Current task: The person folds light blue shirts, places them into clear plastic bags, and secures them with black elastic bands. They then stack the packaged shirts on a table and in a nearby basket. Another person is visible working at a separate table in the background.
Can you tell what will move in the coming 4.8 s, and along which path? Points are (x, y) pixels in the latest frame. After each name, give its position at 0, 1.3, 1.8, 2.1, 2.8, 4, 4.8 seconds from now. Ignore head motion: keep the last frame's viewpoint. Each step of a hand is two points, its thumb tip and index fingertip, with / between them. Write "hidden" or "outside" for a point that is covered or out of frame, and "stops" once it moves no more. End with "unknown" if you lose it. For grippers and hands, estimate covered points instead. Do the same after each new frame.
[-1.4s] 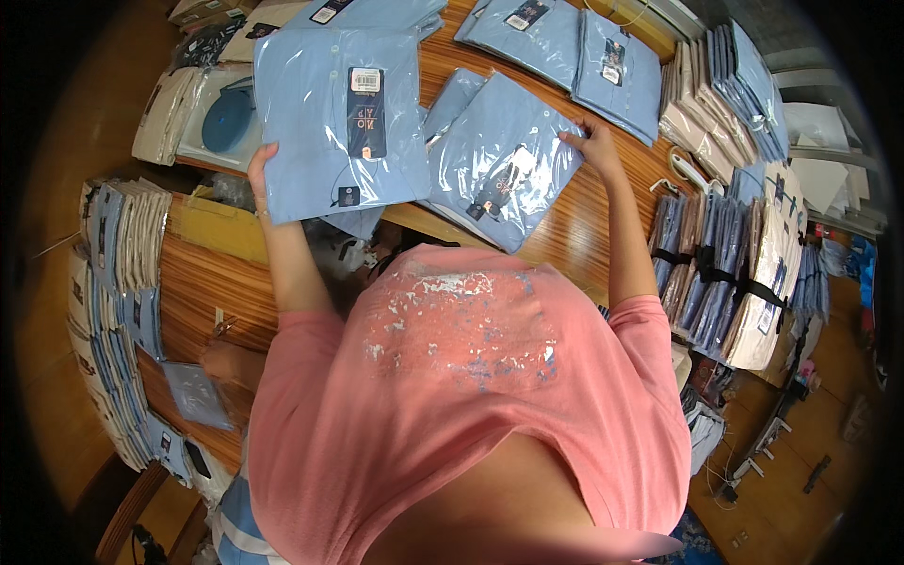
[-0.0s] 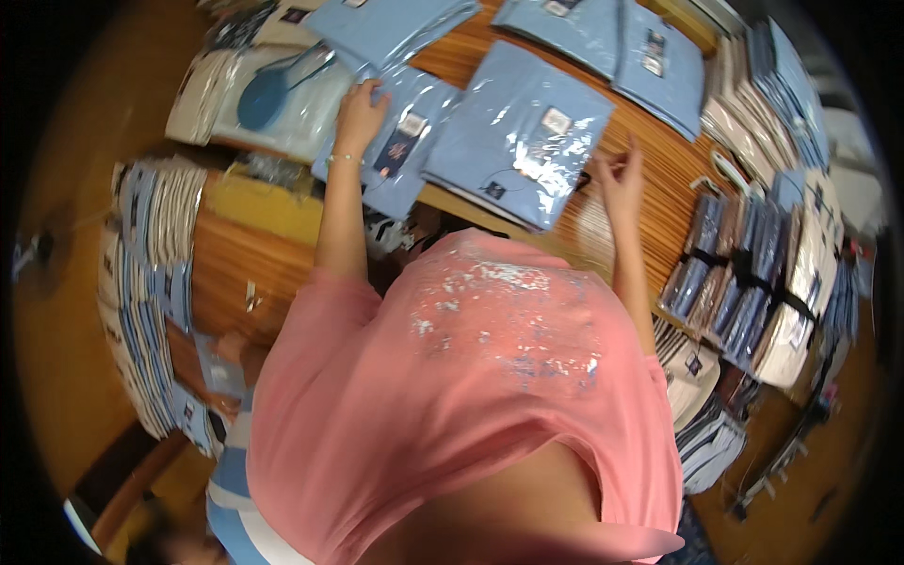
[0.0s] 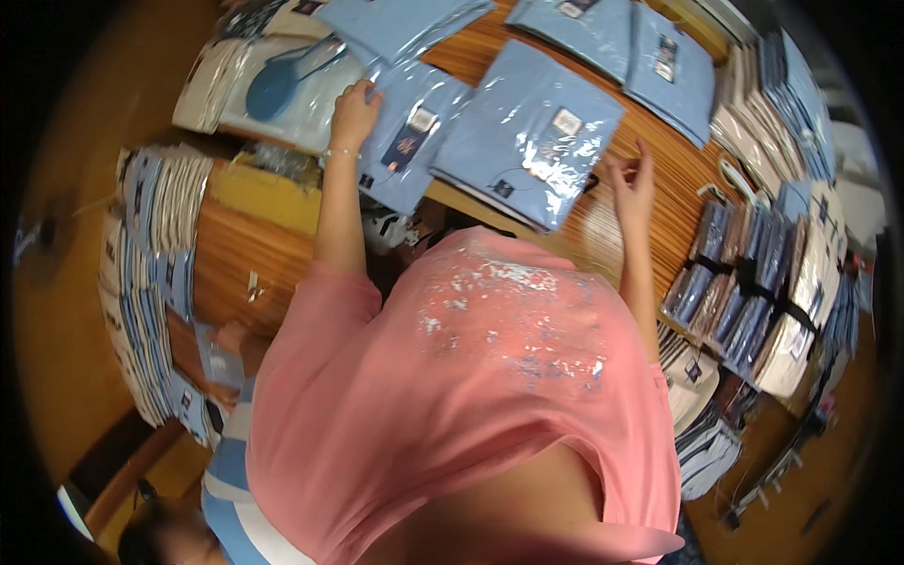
stack of packaged light blue shirts: (523, 147) (530, 136) (536, 145) (591, 165) (592, 163) (594, 164) (618, 169)
packaged light blue shirt: (403, 134) (529, 131) hidden hidden hidden hidden hidden
left hand: (387, 94)/(373, 83) (475, 108)/(470, 88) (497, 109)/(492, 94) (552, 135)/(545, 117) (523, 194)/(520, 158) (541, 205)/(528, 164) (588, 67)/(580, 28)
right hand: (606, 161)/(632, 141) (567, 173)/(575, 168) (588, 168)/(590, 156) (639, 180)/(638, 169) (621, 235)/(647, 204) (608, 233)/(657, 213) (676, 125)/(699, 103)

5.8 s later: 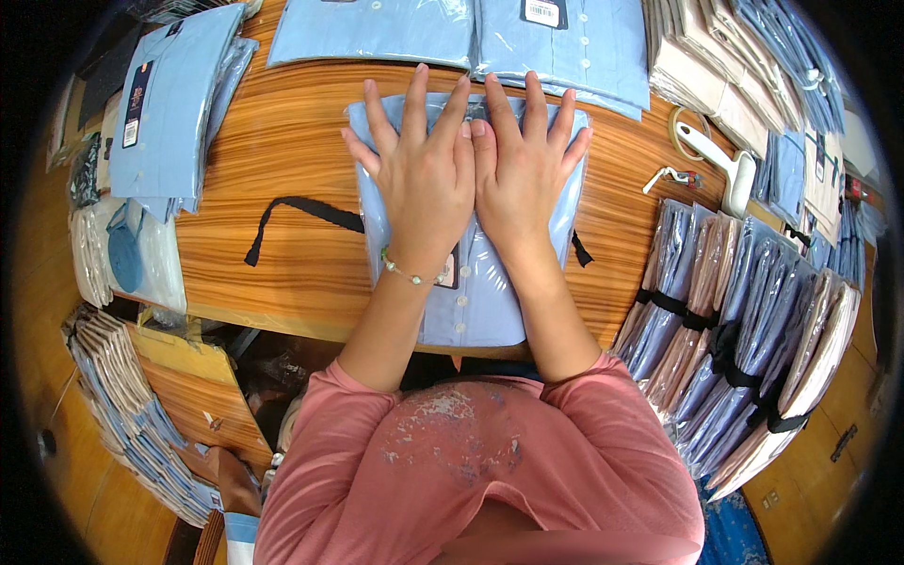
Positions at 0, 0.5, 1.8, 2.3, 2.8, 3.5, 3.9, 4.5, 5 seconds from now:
stack of packaged light blue shirts: (469, 223) (468, 222) (465, 218) (467, 191) (461, 216) (467, 223) (469, 228) (470, 217) (470, 217)
black elastic band: (311, 208) (311, 208) (311, 208) (311, 208) (311, 208) (311, 208) (311, 208) (342, 185) (320, 219)
left hand: (465, 127)/(472, 88) (463, 121)/(469, 87) (463, 166)/(439, 110) (401, 110)/(414, 107) (368, 277)/(373, 234) (401, 294)/(374, 251) (397, 301)/(361, 257) (325, 178)/(316, 179) (277, 203)/(268, 223)
right hand: (475, 127)/(490, 84) (476, 122)/(487, 82) (476, 167)/(489, 121) (561, 121)/(541, 111) (561, 279)/(557, 235) (533, 290)/(560, 243) (552, 285)/(578, 246) (592, 163)/(596, 159) (637, 176)/(637, 176)

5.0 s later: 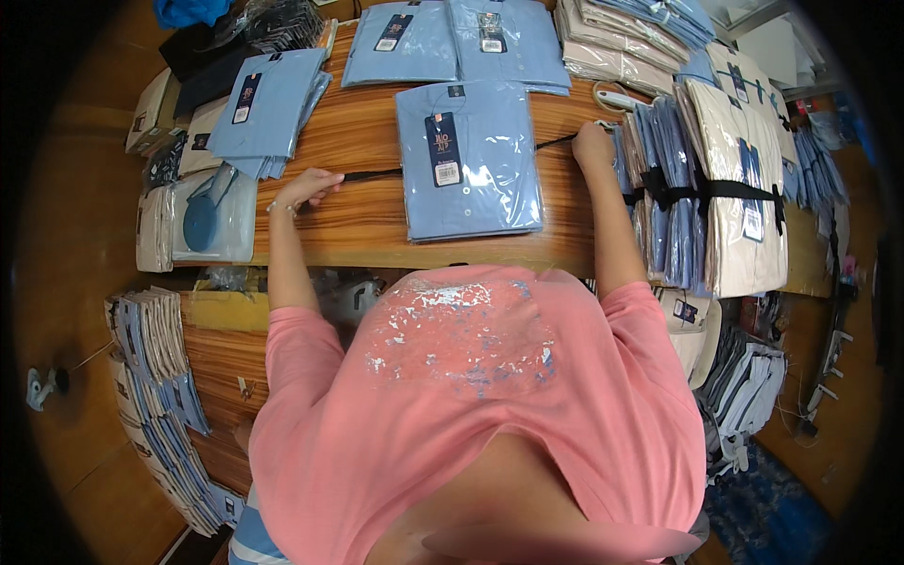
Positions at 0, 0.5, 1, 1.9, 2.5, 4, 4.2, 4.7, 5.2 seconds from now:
black elastic band: (373, 175) (414, 159) (417, 157) (428, 159) (460, 158) (495, 178) (499, 171) (518, 191) (534, 197)
left hand: (343, 170)/(333, 187) (479, 157)/(475, 154) (487, 160)/(481, 143) (490, 164)/(488, 136) (460, 161)/(461, 160) (515, 178)/(504, 185) (509, 168)/(502, 176) (517, 199)/(519, 193) (527, 186)/(523, 187)
right hand: (580, 134)/(583, 137) (484, 152)/(488, 151) (466, 135)/(469, 139) (503, 132)/(497, 133) (483, 175)/(486, 163) (517, 190)/(516, 193) (526, 199)/(524, 201) (531, 201)/(527, 182) (546, 216)/(545, 219)

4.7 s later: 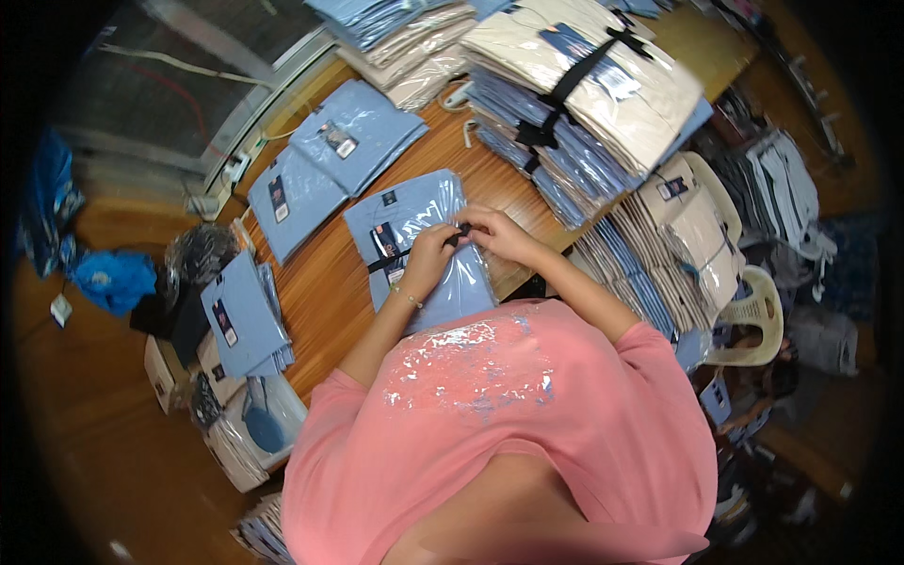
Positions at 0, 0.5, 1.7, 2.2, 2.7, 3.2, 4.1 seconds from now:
stack of packaged light blue shirts: (420, 251) (420, 251) (420, 251) (420, 251) (420, 251) (427, 248) (435, 236)
left hand: (461, 241)/(459, 235) (458, 226)/(458, 228) (455, 229)/(448, 227) (451, 232)/(441, 231) (447, 238)/(438, 230) (471, 257)/(446, 224) (393, 292)/(375, 267)
right hand: (471, 233)/(456, 223) (495, 232)/(496, 235) (460, 223)/(455, 219) (475, 217)/(473, 212) (476, 221)/(474, 215) (466, 233)/(460, 226) (483, 265)/(491, 206)

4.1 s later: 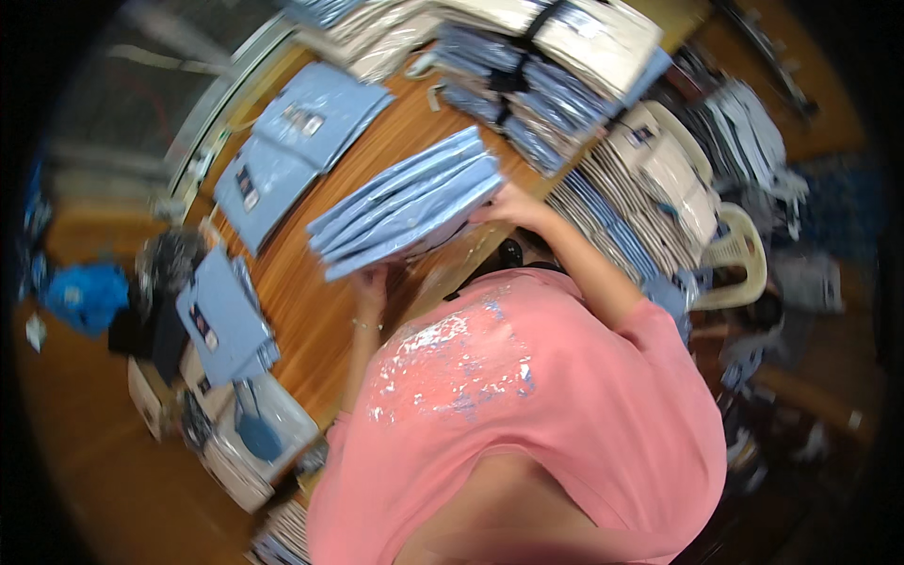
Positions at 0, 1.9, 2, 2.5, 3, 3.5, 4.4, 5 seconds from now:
stack of packaged light blue shirts: (407, 202) (675, 421) (677, 421) (679, 425) (710, 392) (727, 381) hidden hidden
black elastic band: hidden (680, 416) (681, 416) (683, 423) (708, 387) (726, 386) hidden hidden
packaged light blue shirt: hidden (674, 277) (673, 277) (647, 281) (638, 304) (661, 312) (644, 282) (658, 280)
packaged light blue shirt: hidden hidden hidden hidden (746, 259) (746, 259) (746, 259) (712, 277)
left hand: (372, 263)/(350, 243) (660, 308)/(663, 296) (662, 306)/(667, 294) (632, 290)/(646, 299) (655, 295)/(659, 290) (672, 314)/(667, 309) (648, 283)/(628, 276) (672, 275)/(661, 269)
right hand: (462, 216)/(460, 160) (685, 421)/(692, 403) (685, 421)/(692, 404) (688, 403)/(695, 393) (719, 353)/(724, 345) (729, 358)/(733, 349) unknown

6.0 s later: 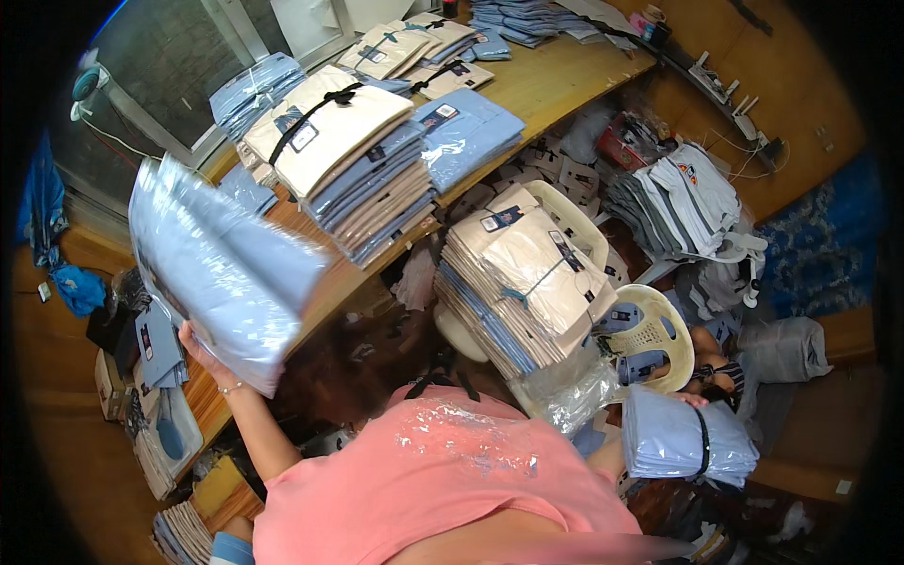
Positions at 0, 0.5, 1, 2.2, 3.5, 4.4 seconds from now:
stack of packaged light blue shirts: hidden hidden hidden (560, 356) (575, 359) (530, 490)
black elastic band: hidden hidden hidden (558, 355) (574, 358) (527, 490)
packaged light blue shirt: (226, 271) (258, 305) (255, 284) stops
packaged light blue shirt: (240, 261) (286, 330) (339, 271) hidden hidden hidden
bunch of clear plastic bags: (565, 393) (565, 393) (565, 393) (565, 393) (565, 393) (546, 365)
left hand: (185, 322)/(207, 293) (235, 317)/(219, 317) (271, 141)/(212, 151) (459, 393)/(453, 377) (480, 408)/(489, 401) (558, 362)/(547, 334)

